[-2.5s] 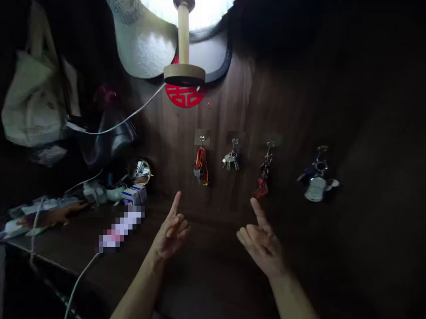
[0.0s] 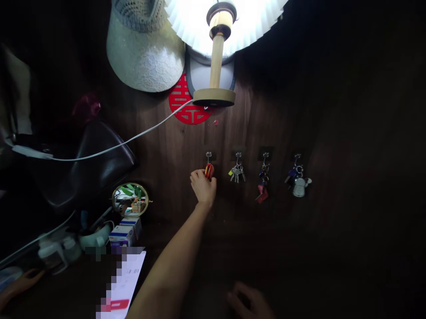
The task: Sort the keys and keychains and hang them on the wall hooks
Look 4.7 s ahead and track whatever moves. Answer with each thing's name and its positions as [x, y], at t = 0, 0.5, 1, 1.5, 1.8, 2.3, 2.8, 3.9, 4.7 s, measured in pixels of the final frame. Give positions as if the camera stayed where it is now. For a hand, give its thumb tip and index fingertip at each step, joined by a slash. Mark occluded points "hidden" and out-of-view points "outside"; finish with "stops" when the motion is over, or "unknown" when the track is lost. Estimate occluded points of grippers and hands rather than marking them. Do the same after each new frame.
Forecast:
keys with red and yellow lanyard: [208, 173] [205, 175] [204, 168] [176, 262] [198, 258] stops
silver keys with yellow tag: [237, 172] [237, 172] [237, 172] [237, 172] [237, 172] [241, 169] [241, 167] [245, 168] [244, 248]
left hand: [211, 178]/[206, 173] [210, 182]/[208, 180] [209, 177]/[208, 172] [190, 242]/[189, 238] [222, 204]/[215, 195] [245, 173]/[238, 167] [252, 171]/[243, 169] [249, 171]/[244, 169] [271, 188]/[260, 179]

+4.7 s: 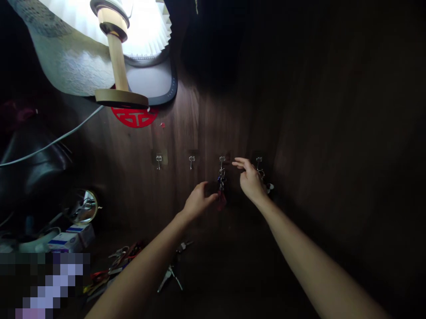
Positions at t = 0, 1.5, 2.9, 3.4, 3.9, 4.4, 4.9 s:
silver fob with mouse-shaped charm: [268, 188] [268, 188] [261, 193] [257, 195] [257, 191] [202, 280] [188, 300]
keys with navy and black heads: hidden hidden hidden [253, 179] [251, 173] [206, 251] [199, 267]
left hand: [216, 194]/[210, 184] [222, 198]/[215, 189] [274, 183]/[262, 178] [271, 181]/[266, 182] [268, 179]/[267, 181] [215, 259]/[213, 248] [179, 292]/[184, 279]
right hand: [244, 175]/[234, 159] [239, 173]/[226, 155] [280, 177]/[272, 176] [281, 169]/[278, 154] [274, 171]/[266, 153] [257, 196]/[249, 182] [212, 265]/[202, 250]

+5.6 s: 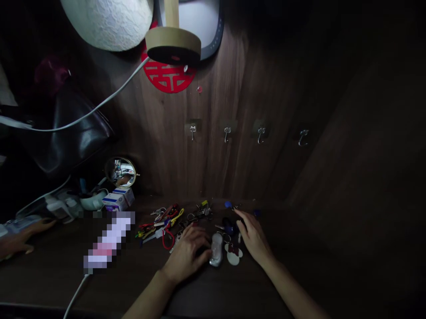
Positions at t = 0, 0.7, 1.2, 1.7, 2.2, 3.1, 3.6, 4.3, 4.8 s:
dark blue key fob: [256, 214] [256, 214] [256, 214] [256, 214] [256, 214] [244, 210] [216, 223] [227, 155] [223, 153]
left hand: [212, 252]/[213, 250] [180, 222]/[177, 246] [126, 207]/[145, 231] [171, 201]/[177, 221] [217, 225]/[220, 221] [215, 225]/[218, 224] [215, 224]/[216, 227] [206, 215]/[208, 224] [206, 215]/[208, 223]
right hand: [238, 222]/[233, 211] [235, 228]/[240, 242] [274, 200]/[254, 224] [273, 196]/[262, 209] [268, 207]/[263, 203] [244, 208]/[243, 211] [219, 223]/[217, 227] [230, 146]/[229, 150] [228, 147]/[226, 151]

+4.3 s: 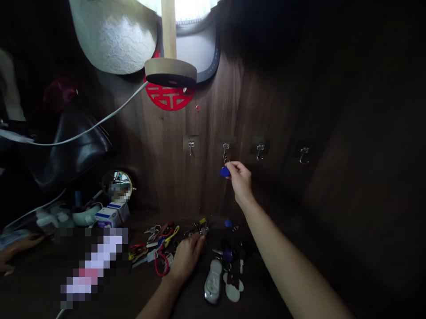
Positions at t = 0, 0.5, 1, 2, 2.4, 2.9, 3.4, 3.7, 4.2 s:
lighter blue key fob: [228, 223] [228, 223] [228, 223] [228, 223] [227, 226] [213, 242] [209, 238] [205, 235] [203, 239]
left hand: [202, 237]/[204, 247] [202, 237]/[204, 247] [202, 238]/[205, 249] [203, 239]/[205, 249] [203, 239]/[205, 249] [213, 251]/[211, 231] [207, 242]/[210, 233] [203, 237]/[205, 235] [209, 241]/[209, 233]
right hand: [228, 164]/[227, 167] [225, 165]/[224, 168] [235, 190]/[233, 193] [240, 231]/[234, 223] [233, 226]/[232, 229] [212, 230]/[213, 236] [210, 229]/[208, 232] [208, 237]/[207, 231] [215, 226]/[216, 228]

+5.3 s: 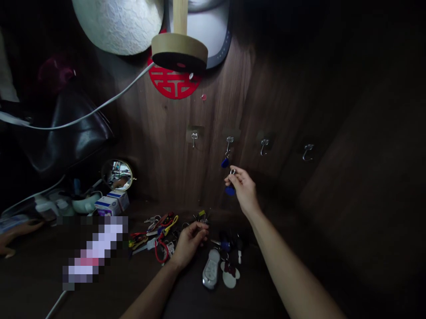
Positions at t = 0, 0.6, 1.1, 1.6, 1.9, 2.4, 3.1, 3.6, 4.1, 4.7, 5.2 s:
lighter blue key fob: [230, 190] [227, 173] stops
keys with navy and black heads: [224, 245] [224, 245] [224, 245] [224, 245] [224, 245] [224, 245] [224, 245] [225, 242] [221, 235] [234, 230] [214, 231]
left hand: [208, 230]/[208, 229] [208, 230]/[208, 229] [209, 230]/[208, 230] [209, 231]/[208, 230] [209, 232]/[209, 231] [202, 229]/[202, 227] [200, 235]/[205, 225] [214, 245]/[221, 240] [208, 241]/[209, 242] [207, 238]/[211, 236] [213, 235]/[213, 229]
right hand: [230, 174]/[231, 170] [226, 154]/[234, 156] [225, 175]/[230, 171] [233, 202]/[236, 197] [238, 212]/[240, 207] [238, 216]/[238, 214] [246, 217]/[245, 216] [234, 241]/[231, 238] [231, 232]/[230, 232] [238, 216]/[238, 219] [220, 222]/[220, 225]

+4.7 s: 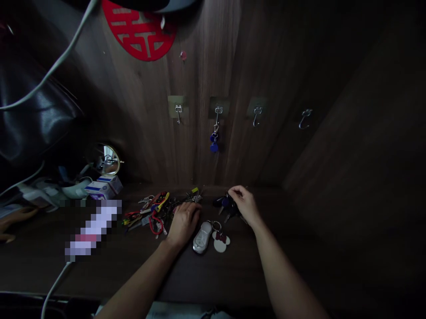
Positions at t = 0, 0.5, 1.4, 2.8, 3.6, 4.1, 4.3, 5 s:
keys with navy and black heads: [225, 203] [204, 206] [196, 206] [263, 129] [250, 139] stops
left hand: [198, 211]/[202, 210] [202, 209]/[203, 203] [193, 201]/[195, 202] [197, 205]/[200, 207] stops
right hand: [229, 190]/[229, 193] [209, 196]/[210, 199] [199, 202]/[199, 205] [256, 126]/[263, 121] [247, 149]/[259, 142] [243, 181]/[244, 181] [240, 191]/[239, 191] [228, 205]/[230, 207]

